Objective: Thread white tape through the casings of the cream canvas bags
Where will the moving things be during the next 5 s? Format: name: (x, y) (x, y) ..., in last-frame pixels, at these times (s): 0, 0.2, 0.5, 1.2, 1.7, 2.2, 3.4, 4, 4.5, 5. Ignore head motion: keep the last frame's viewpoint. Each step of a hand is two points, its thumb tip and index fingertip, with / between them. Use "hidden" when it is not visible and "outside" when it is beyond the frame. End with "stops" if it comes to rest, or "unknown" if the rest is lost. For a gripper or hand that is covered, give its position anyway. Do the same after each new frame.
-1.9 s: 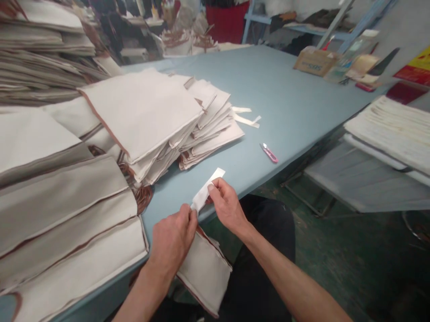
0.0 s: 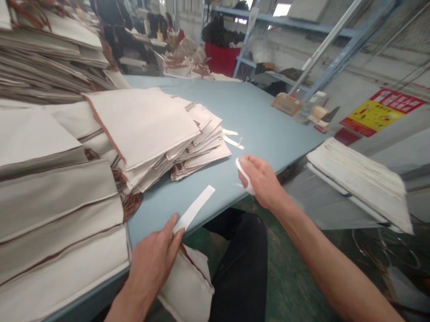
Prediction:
white tape strip: (245, 177) (215, 231) (195, 233) (218, 229) (224, 253) (226, 257) (213, 268) (204, 278) (226, 273) (197, 291)
left hand: (177, 231)/(175, 219) (178, 226)/(175, 217) (177, 223)/(174, 217) (176, 269)/(181, 260) (208, 272)/(207, 272) (201, 302)/(198, 320) (215, 271)/(207, 296) (189, 279)/(181, 310) (199, 279)/(191, 308) (199, 292)/outside
right hand: (233, 161)/(238, 176) (210, 218)/(205, 216) (199, 230)/(188, 210) (199, 210)/(192, 192) (207, 206)/(210, 194) (249, 209)/(251, 203) (221, 243)/(207, 253) (217, 267)/(223, 278) (258, 257)/(266, 268) (198, 271)/(187, 281)

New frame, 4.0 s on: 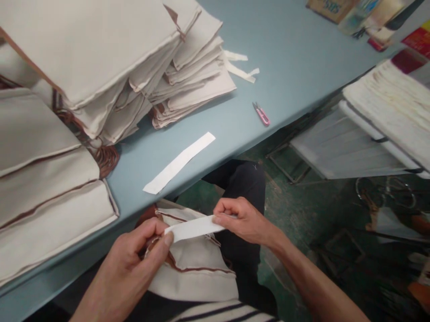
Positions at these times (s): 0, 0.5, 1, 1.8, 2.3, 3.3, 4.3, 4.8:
white tape strip: (195, 228) (221, 221) (185, 242) (190, 247) (194, 258) (202, 235) (204, 254) (206, 217)
cream canvas bag with brown lining: (193, 261) (193, 261) (193, 261) (181, 261) (175, 270) (179, 240) (189, 284) (193, 247)
left hand: (176, 232)/(171, 256) (189, 230)/(182, 252) (188, 242)/(182, 267) (148, 240)/(162, 226) (110, 268)/(134, 273) (150, 237)/(162, 222) outside (169, 263)/(167, 282)
right hand: (209, 218)/(217, 226) (257, 205)/(264, 214) (182, 226)/(174, 234) (185, 242)/(196, 249) (189, 250)/(198, 259) (198, 228)/(209, 237) (198, 244)/(204, 251) (204, 214)/(214, 222)

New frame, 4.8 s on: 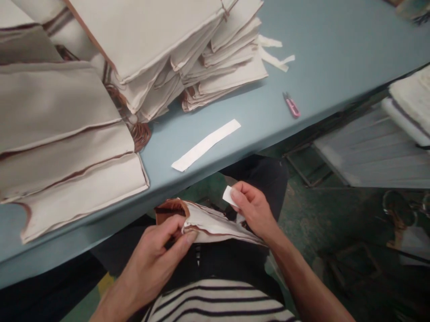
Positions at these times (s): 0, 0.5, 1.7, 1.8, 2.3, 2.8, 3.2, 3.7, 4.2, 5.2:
white tape strip: (230, 196) (208, 239) (233, 219) (235, 218) (231, 226) (235, 223) (195, 246) (192, 237) (193, 233) (194, 238)
cream canvas bag with brown lining: (210, 225) (210, 215) (192, 222) (193, 219) (188, 227) (193, 225) (177, 239) (179, 234) (175, 234) (171, 236)
left hand: (195, 229)/(191, 246) (190, 213)/(196, 226) (178, 222)/(179, 234) (177, 222)/(179, 232) (174, 224)/(172, 240) (173, 221)/(170, 241) (167, 224)/(171, 249) (171, 223)/(167, 254) (169, 223)/(162, 253) (163, 229)/(156, 261)
right hand: (231, 191)/(235, 203) (208, 237)/(212, 245) (176, 249)/(183, 250) (176, 248)/(185, 250) (171, 257)/(185, 258) (171, 257)/(185, 260) (185, 239)/(191, 252) (184, 230)/(195, 243) (179, 233)/(190, 239) (171, 240)/(193, 243)

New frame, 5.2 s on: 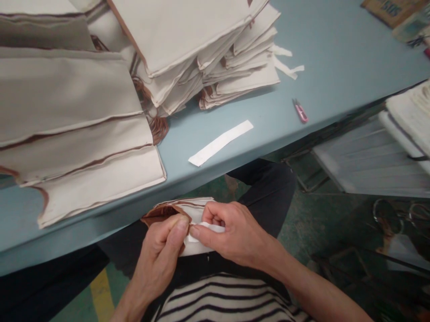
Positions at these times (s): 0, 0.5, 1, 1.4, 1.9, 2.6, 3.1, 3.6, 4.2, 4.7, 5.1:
white tape strip: (212, 228) (207, 232) (213, 240) (226, 263) (209, 259) (199, 230) (203, 224) (202, 221) (205, 225) (213, 225) (212, 237)
cream canvas bag with brown lining: (191, 225) (192, 226) (196, 230) (204, 268) (216, 282) (194, 245) (192, 223) (193, 223) (197, 220) (205, 221) (213, 248)
left hand: (185, 218)/(178, 248) (191, 235)/(183, 254) (192, 239)/(194, 238) (188, 251)/(188, 275) (175, 241)/(170, 264) (187, 223)/(183, 244) (187, 213)/(182, 234) (193, 224)/(189, 236) (182, 229)/(174, 246) (184, 222)/(187, 229) (192, 231)/(187, 254)
right hand: (190, 229)/(211, 233) (184, 235)/(205, 234) (182, 235)/(205, 230) (185, 265)/(209, 257) (181, 233)/(211, 246) (186, 234)/(198, 236) (195, 224)/(214, 235) (199, 226)/(213, 236) (207, 229)/(219, 242) (238, 233)/(239, 248) (213, 238)/(206, 205)

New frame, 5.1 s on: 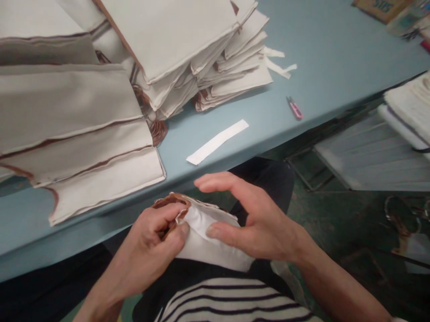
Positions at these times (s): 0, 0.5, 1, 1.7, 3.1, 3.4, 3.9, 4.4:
white tape strip: (205, 225) (220, 284) (207, 266) (200, 274) (219, 274) (219, 275) (218, 279) (216, 279)
cream canvas bag with brown lining: (207, 237) (200, 270) (204, 259) (202, 258) (218, 259) (216, 261) (220, 263) (221, 260)
left hand: (188, 223)/(184, 244) (180, 240)/(167, 256) (179, 227)/(186, 220) (166, 242)/(189, 224) (192, 230)/(189, 255) (196, 232)/(187, 259) (190, 235)/(178, 263) (197, 240)/(183, 267)
right hand: (206, 226)/(199, 197) (172, 257)/(180, 220) (187, 222)/(204, 225) (178, 233)/(199, 237) (200, 227)/(206, 233) (202, 230)/(205, 235) (188, 232)/(211, 238) (185, 247)/(213, 242)

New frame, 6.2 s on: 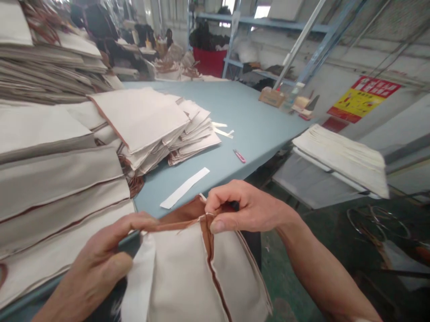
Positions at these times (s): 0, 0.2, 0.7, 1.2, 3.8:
white tape strip: (139, 282) (157, 266) hidden hidden hidden
cream canvas bag with brown lining: (195, 268) (210, 281) (195, 280) (190, 277) (200, 244)
left hand: (138, 239)/(153, 236) (176, 245)/(181, 238) (177, 250)/(186, 261) (158, 261)/(180, 255) unknown
right hand: (203, 238)/(215, 226) (192, 261)/(204, 249) (191, 261)/(203, 255) (173, 286)/(192, 261) (199, 237)/(210, 243)

